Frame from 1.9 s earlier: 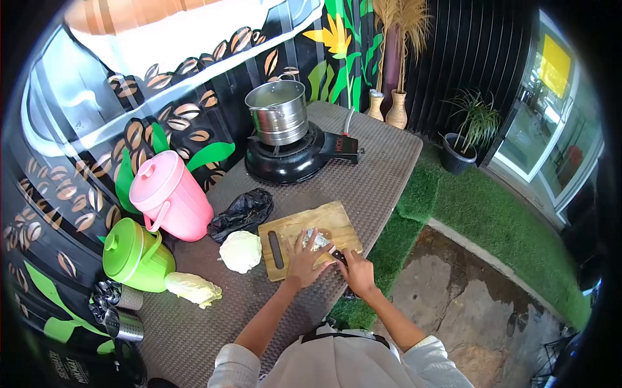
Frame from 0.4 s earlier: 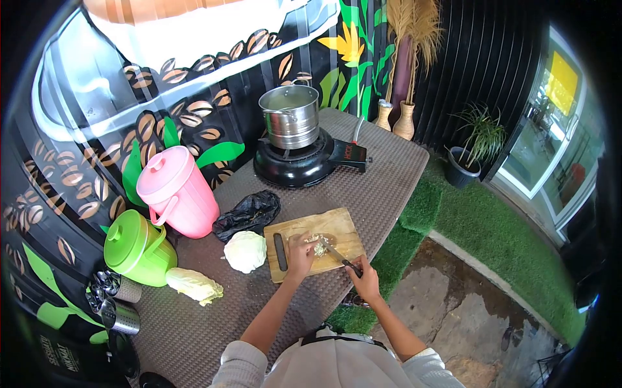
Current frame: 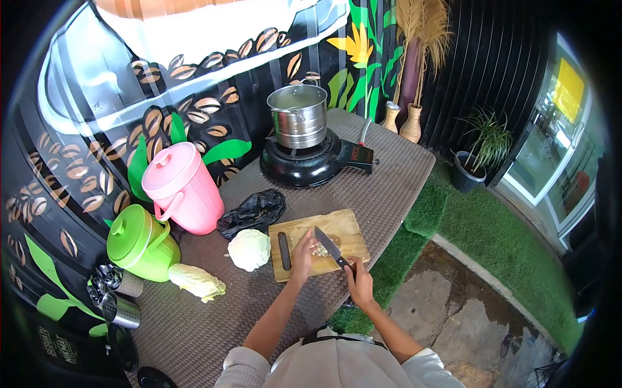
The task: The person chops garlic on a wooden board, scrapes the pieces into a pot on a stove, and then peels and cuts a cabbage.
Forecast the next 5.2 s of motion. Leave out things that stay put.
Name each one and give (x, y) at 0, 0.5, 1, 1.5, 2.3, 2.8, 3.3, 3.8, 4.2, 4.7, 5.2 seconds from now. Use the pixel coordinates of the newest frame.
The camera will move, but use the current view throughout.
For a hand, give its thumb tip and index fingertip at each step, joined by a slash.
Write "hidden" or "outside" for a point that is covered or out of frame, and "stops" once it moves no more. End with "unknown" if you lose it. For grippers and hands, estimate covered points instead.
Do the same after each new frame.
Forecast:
black-handled kitchen knife: (336, 255) (331, 256) (335, 253) (339, 252) (357, 230) (346, 230) (313, 268) (320, 261) (317, 264) (355, 232) (356, 234)
left hand: (312, 239)/(314, 229) (298, 236)/(305, 230) (301, 238)/(301, 227) (306, 237)/(301, 225) (306, 248)/(303, 244) (296, 245)/(295, 243) (291, 254)/(290, 250) (290, 253)/(289, 251) (292, 254)/(289, 251) (307, 248)/(283, 241) (307, 234)/(292, 245)
right hand: (348, 268)/(351, 263) (342, 274)/(343, 262) (344, 270)/(344, 261) (348, 268)/(348, 259) (356, 244)/(362, 241) (349, 247)/(354, 245) (323, 282)/(325, 274) (327, 274)/(332, 268) (328, 278)/(333, 272) (355, 245)/(360, 243) (357, 249)/(364, 246)

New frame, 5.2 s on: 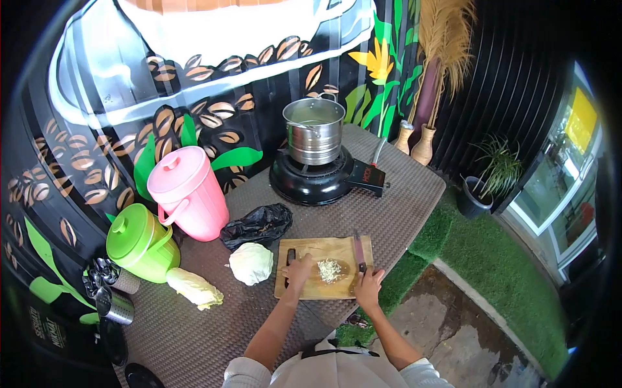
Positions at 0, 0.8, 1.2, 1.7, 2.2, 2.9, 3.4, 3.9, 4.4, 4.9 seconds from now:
black-handled kitchen knife: (361, 259) (352, 150) (317, 93) (303, 92) (299, 104) (297, 102) (307, 97) (326, 92) (335, 120) (319, 105)
wooden cutting board: (324, 268) (303, 161) (277, 97) (284, 89) (288, 91) (294, 80) (294, 69) (286, 74) (267, 75) (281, 91)
chopped garlic: (328, 270) (315, 153) (284, 87) (294, 82) (302, 89) hidden hidden hidden hidden hidden
left hand: (311, 254)/(294, 262) (270, 128)/(281, 139) (237, 63)/(255, 79) (257, 60)/(267, 72) (262, 63)/(272, 69) (269, 47)/(280, 54) (281, 36)/(291, 47) (243, 42)/(245, 48) (207, 51)/(228, 56) (224, 63)/(235, 77)
right hand: (360, 274)/(367, 272) (359, 164)/(358, 167) (324, 102)/(323, 108) (307, 103)/(312, 102) (303, 122)/(309, 117) (298, 116)/(305, 109) (309, 116)/(314, 108) (329, 100)/(327, 109) (345, 128)/(343, 138) (329, 129)/(330, 110)

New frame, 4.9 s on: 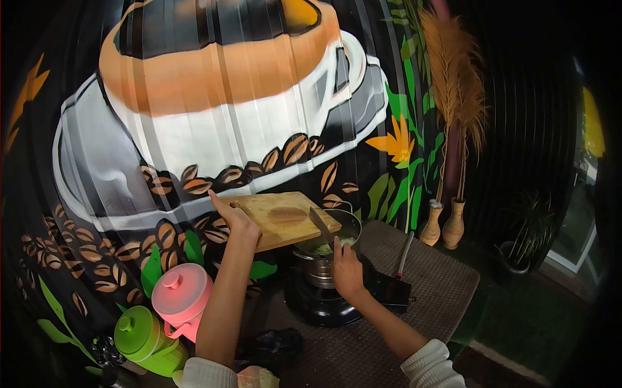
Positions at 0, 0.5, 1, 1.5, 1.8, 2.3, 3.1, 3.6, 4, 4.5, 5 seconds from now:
black-handled kitchen knife: (327, 233) (328, 247) (326, 241) (359, 344) outside outside outside outside stops
wooden cutting board: (280, 219) (276, 219) (266, 215) (273, 320) outside outside outside stops
round pale cabbage: (257, 377) (257, 377) (257, 377) (257, 377) (257, 377) (257, 377) (263, 374) (262, 376) outside outside outside
left hand: (209, 191)/(230, 199) (210, 188)/(239, 188) (200, 189)/(218, 184) (157, 305)/(221, 299) (243, 371)/(293, 378) outside outside/(236, 376) outside/(234, 376) outside outside outside
right hand: (339, 261)/(340, 238) (337, 258)/(340, 247) (335, 255)/(339, 248) (363, 327)/(371, 332) outside outside outside outside/(277, 382) outside outside outside

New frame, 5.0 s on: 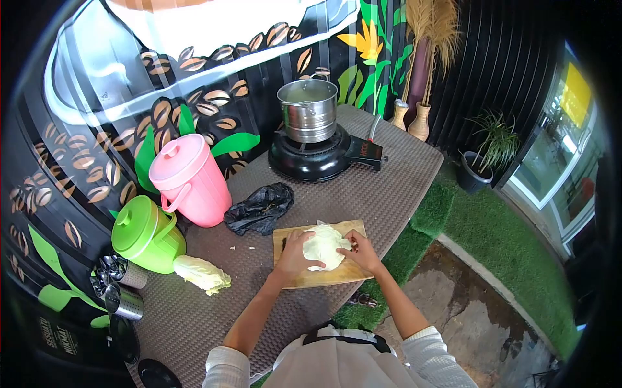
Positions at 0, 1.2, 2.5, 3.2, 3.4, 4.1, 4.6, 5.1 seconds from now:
round pale cabbage: (325, 247) (324, 248) (318, 242) (316, 216) (316, 215) (316, 219) (316, 236) (318, 237)
left hand: (324, 266)/(314, 234) (314, 270)/(311, 249) (313, 259)/(305, 233) (309, 225)/(300, 207) (312, 221)/(298, 204) (312, 229)/(303, 214) (310, 244)/(305, 229) (312, 233)/(296, 214)
right hand: (338, 250)/(346, 242) (336, 263)/(338, 243) (328, 260)/(322, 239) (317, 209)/(323, 193) (317, 215)/(329, 187) (322, 229)/(330, 192) (323, 239)/(330, 211) (327, 239)/(341, 216)

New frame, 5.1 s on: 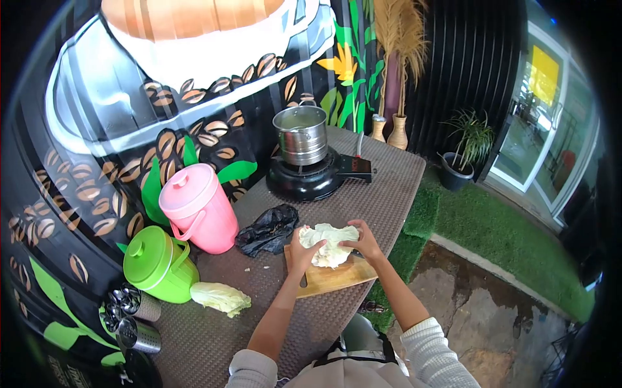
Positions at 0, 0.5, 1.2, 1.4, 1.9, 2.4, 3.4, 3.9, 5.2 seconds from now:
round pale cabbage: (328, 246) (324, 245) (322, 245) (323, 242) (316, 243) (320, 237) (327, 251) stops
left hand: (326, 241)/(309, 228) (322, 244)/(311, 230) (321, 246)/(315, 236) (321, 244)/(310, 226) (307, 233)/(298, 230) (336, 249)/(294, 230) (341, 259)/(304, 230) (336, 258)/(306, 225) (338, 257)/(313, 238)
right hand: (340, 245)/(348, 224) (334, 246)/(342, 225) (335, 249)/(341, 227) (331, 247)/(338, 224) (317, 248)/(324, 220) (321, 229)/(323, 216) (328, 238)/(331, 221) (325, 237)/(326, 229) (329, 234)/(328, 228)

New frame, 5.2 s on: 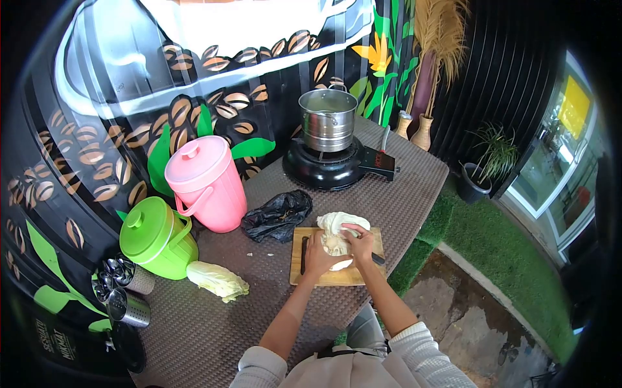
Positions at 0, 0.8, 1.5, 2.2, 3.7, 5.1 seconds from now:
pale cabbage leaf: (343, 222) (337, 218) (339, 215) (360, 217) (359, 223) (355, 214)
left hand: (349, 257)/(325, 232) (339, 240)/(326, 233) (339, 241)/(329, 230) (342, 246)/(340, 238) (335, 237)/(333, 232) (347, 263)/(326, 238)
right hand: (343, 231)/(343, 225) (345, 236)/(370, 223) (340, 222)/(345, 210) (352, 227)/(348, 223) (367, 233)/(359, 229) (369, 227)/(361, 222)

